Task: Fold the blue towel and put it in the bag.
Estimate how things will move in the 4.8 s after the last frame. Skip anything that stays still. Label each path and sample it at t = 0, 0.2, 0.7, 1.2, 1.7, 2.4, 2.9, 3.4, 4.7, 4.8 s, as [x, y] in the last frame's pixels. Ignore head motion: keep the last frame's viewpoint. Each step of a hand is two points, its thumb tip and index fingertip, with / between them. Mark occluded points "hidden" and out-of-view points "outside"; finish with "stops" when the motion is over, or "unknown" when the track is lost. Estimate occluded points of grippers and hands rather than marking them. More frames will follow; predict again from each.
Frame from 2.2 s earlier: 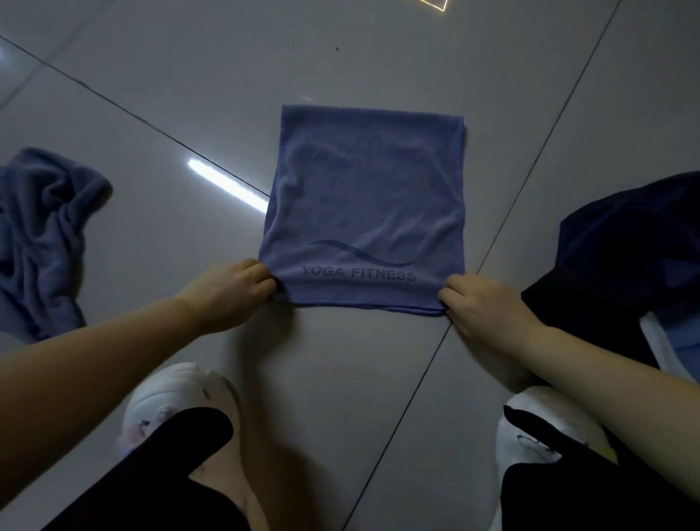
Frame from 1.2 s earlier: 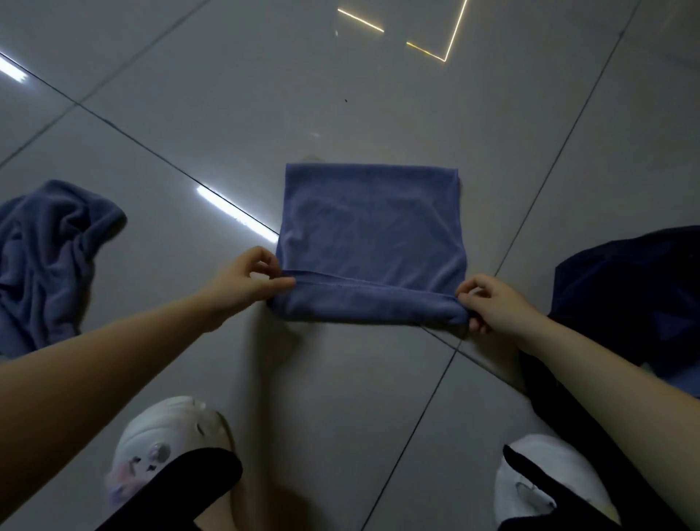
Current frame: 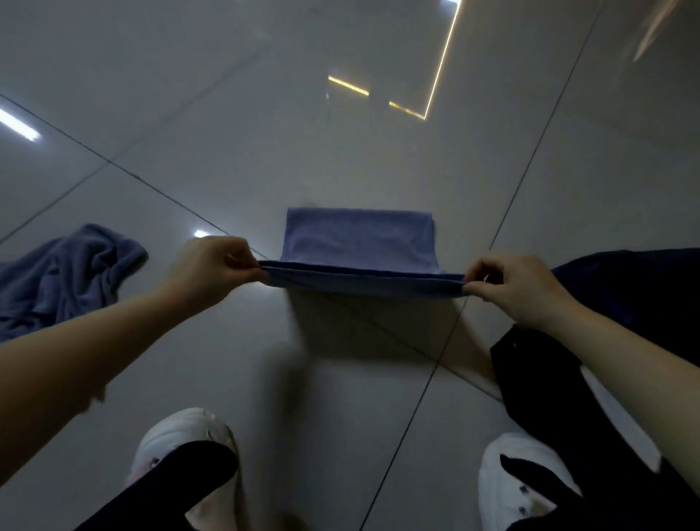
blue yoga fitness towel: [361, 254] [372, 236] [532, 412] outside hidden [586, 428] outside [358, 488] [346, 246] [362, 230]
left hand: [267, 275]/[254, 272] [232, 198]/[214, 196] [95, 114]/outside unknown
right hand: [460, 287]/[464, 285] [514, 211]/[520, 206] unknown

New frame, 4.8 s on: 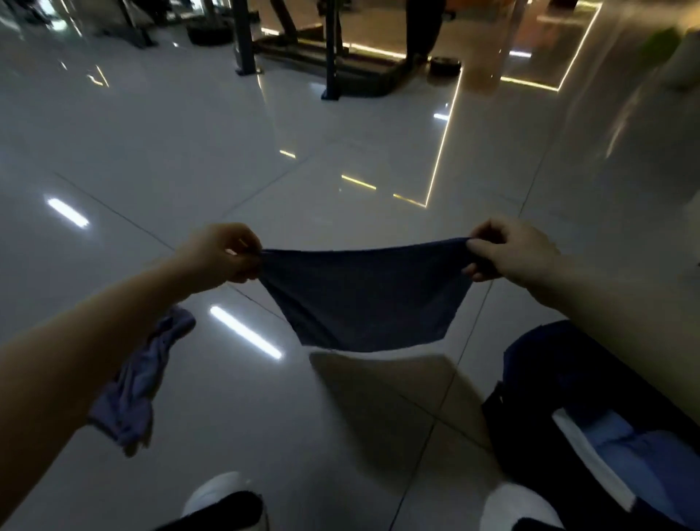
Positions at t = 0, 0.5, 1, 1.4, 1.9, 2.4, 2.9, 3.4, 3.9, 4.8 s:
blue yoga fitness towel: [367, 298] [373, 331] [377, 422] [404, 467] [376, 410] [363, 347] [358, 358] [359, 365] [360, 366] [373, 400]
left hand: [260, 261]/[261, 258] [132, 173]/[146, 159] [151, 249]/[172, 243] [207, 380]/[222, 373] [284, 320]/[287, 318] [283, 319]/[293, 316] [282, 367]/[286, 364] [283, 410]/[287, 399] [284, 398]/[290, 392] [289, 371]/[288, 360]
right hand: [472, 241]/[466, 243] [619, 174]/[602, 177] [673, 267]/[661, 275] [624, 393]/[613, 395] [468, 324]/[469, 327] [428, 318]/[429, 320] [428, 368]/[428, 371] [428, 402]/[427, 400] [438, 420]/[430, 405] [443, 362]/[437, 356]

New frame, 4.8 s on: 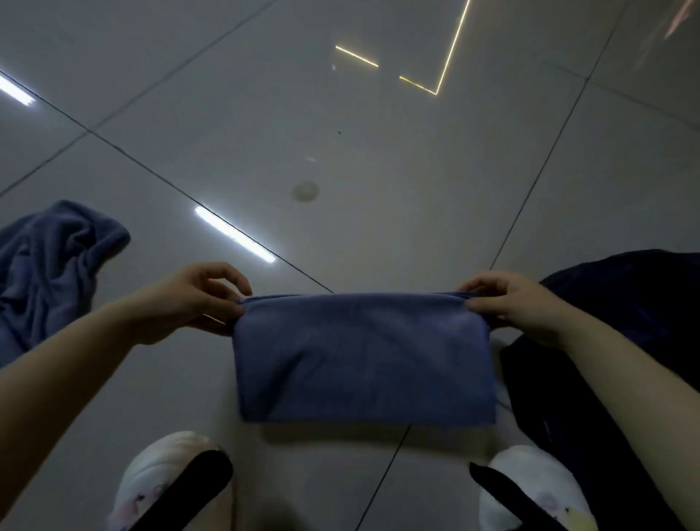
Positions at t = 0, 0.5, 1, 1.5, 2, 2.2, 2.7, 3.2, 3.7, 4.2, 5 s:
blue yoga fitness towel: [364, 357] [362, 352] [360, 367] [361, 370] [362, 361] [357, 355] [357, 355] [357, 355] [338, 334] [364, 329] [381, 325]
left hand: [249, 319]/[248, 303] [322, 400]/[331, 375] [341, 386]/[357, 343] [332, 423]/[355, 365] [320, 399]/[333, 341] [282, 337]/[271, 313] [296, 370]/[293, 332] [290, 354]/[275, 308] [283, 324]/[270, 276] [360, 328]/[386, 283] [378, 370]/[387, 312]
right hand: [461, 307]/[454, 299] [403, 402]/[400, 363] [388, 404]/[377, 326] [389, 394]/[392, 317] [393, 378]/[392, 298] [359, 388]/[352, 299] [359, 397]/[352, 302] [377, 412]/[353, 309] [334, 387]/[339, 295] [365, 322]/[370, 310] [395, 322]/[403, 319]

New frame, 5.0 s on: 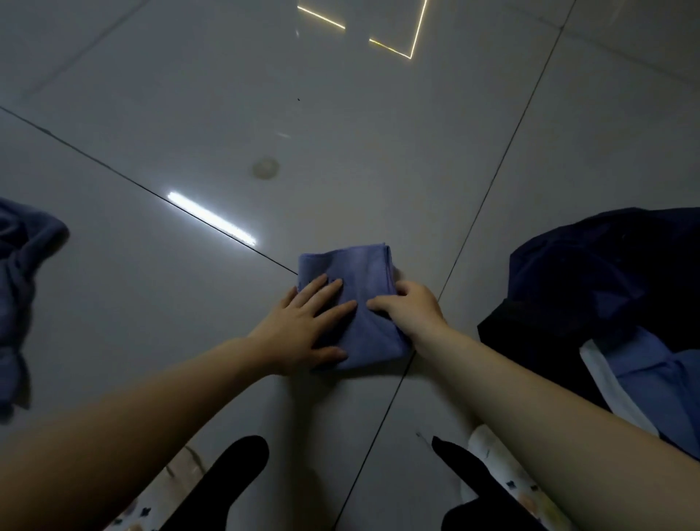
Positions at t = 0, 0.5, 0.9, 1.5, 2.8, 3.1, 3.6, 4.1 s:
blue yoga fitness towel: [352, 307] [371, 301] [370, 306] [376, 315] outside outside outside [694, 377]
navy duffel bag: [602, 323] [602, 323] [602, 323] [602, 323] [602, 323] [602, 323] outside outside
left hand: [351, 354]/[359, 292] [312, 343]/[347, 273] [335, 315]/[333, 296] [356, 289]/[362, 238] outside outside outside outside
right hand: [367, 302]/[376, 298] [356, 337]/[349, 320] [362, 326]/[364, 316] [371, 318]/[392, 306] outside outside outside outside

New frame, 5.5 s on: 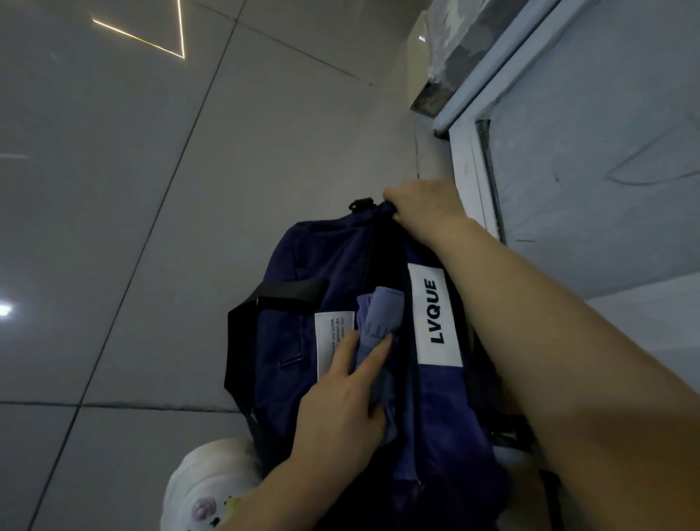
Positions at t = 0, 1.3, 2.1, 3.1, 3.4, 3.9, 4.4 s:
blue yoga fitness towel: [378, 339] [409, 313] [414, 324] [417, 325] [423, 321] [417, 329] [417, 329]
navy duffel bag: [366, 367] [377, 363] [383, 360] [376, 351] [374, 348] [377, 358] [392, 380]
left hand: [379, 396]/[391, 322] [421, 321]/[405, 300] [431, 358]/[428, 336] [440, 347]/[443, 310] [444, 356]/[440, 318] [424, 381]/[413, 332] [316, 426]/[319, 423]
right hand: [398, 203]/[395, 202] [477, 277]/[473, 217] [489, 279]/[486, 220] [490, 272]/[488, 211] [486, 268]/[486, 208] [487, 276]/[487, 217] [494, 326]/[559, 270]

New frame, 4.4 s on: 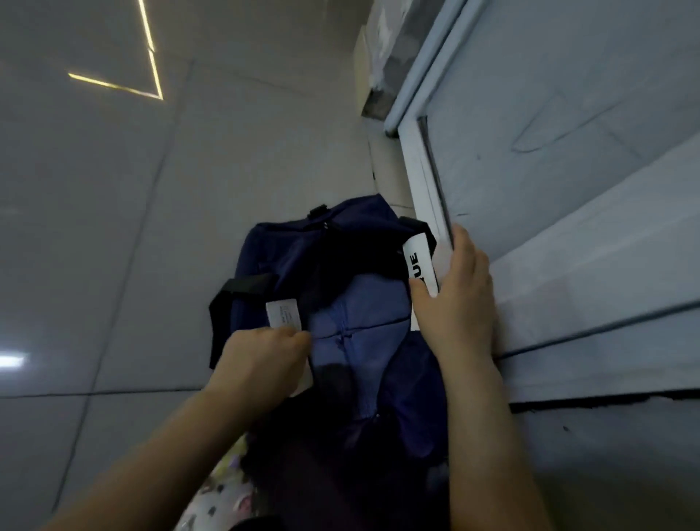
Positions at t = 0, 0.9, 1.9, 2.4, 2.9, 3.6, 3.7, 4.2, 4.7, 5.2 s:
navy duffel bag: [334, 328] [260, 348] stops
left hand: [285, 382]/[283, 374] outside outside unknown
right hand: [415, 277]/[456, 223] outside outside outside outside unknown

